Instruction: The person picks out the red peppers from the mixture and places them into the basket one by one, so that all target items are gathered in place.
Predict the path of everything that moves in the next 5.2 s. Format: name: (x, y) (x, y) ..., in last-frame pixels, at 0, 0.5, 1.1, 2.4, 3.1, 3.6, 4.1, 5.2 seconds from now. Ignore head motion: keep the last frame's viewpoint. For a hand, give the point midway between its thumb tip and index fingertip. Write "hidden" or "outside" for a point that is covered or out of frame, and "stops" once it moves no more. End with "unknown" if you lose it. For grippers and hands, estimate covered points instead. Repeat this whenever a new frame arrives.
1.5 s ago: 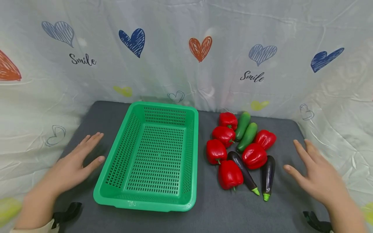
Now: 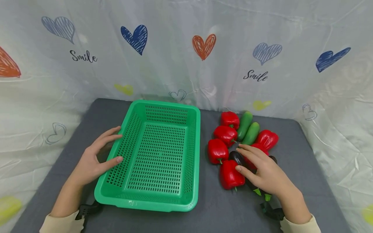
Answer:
right hand: (236, 161) (228, 170) (224, 177) (226, 178) (226, 179) (226, 178) (228, 174) (229, 169)

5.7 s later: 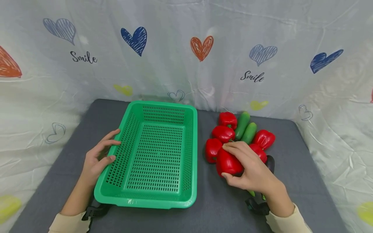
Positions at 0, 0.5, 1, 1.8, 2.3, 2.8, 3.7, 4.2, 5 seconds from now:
red bell pepper: (229, 163) (224, 156) (215, 149) (195, 147) (187, 151) (181, 155) (176, 163) (172, 168) (171, 173)
right hand: (222, 163) (216, 156) (207, 151) (187, 149) (180, 152) (173, 156) (166, 163) (160, 173) (160, 180)

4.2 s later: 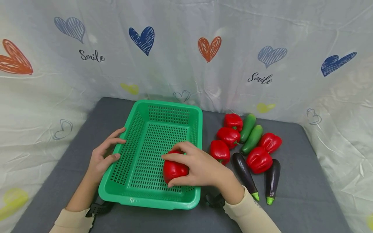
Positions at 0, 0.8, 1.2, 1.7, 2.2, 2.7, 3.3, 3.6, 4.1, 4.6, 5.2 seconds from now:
red bell pepper: (176, 169) (175, 173) (176, 175) (175, 177) stops
right hand: (163, 173) (163, 181) (163, 182) (163, 184) (163, 184) (164, 182) (165, 183) (165, 181) (165, 180) stops

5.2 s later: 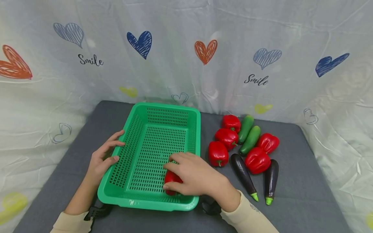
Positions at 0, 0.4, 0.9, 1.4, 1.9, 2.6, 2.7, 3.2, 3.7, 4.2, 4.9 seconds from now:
right hand: (163, 179) (167, 172) (177, 164) (185, 155) (196, 150) (205, 150) (206, 150) (210, 152) (212, 154) (212, 155) (211, 157)

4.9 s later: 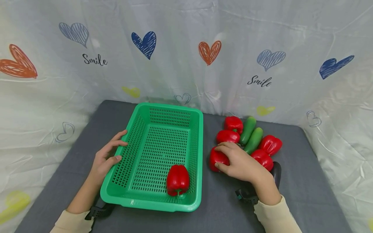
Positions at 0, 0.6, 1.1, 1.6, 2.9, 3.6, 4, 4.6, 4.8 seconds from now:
red bell pepper: (220, 159) (220, 160) (220, 161) (220, 161) (219, 154) (222, 146) (222, 143) (220, 142) (218, 141)
right hand: (214, 158) (215, 161) (215, 158) (214, 161) (214, 153) (218, 144) (219, 140) (217, 139) (215, 138)

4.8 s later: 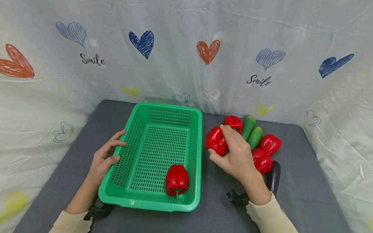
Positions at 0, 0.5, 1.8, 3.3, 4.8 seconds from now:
red bell pepper: (217, 141) (210, 139) (178, 147) (156, 150) (141, 171)
right hand: (214, 138) (207, 136) (172, 146) (148, 147) (133, 172)

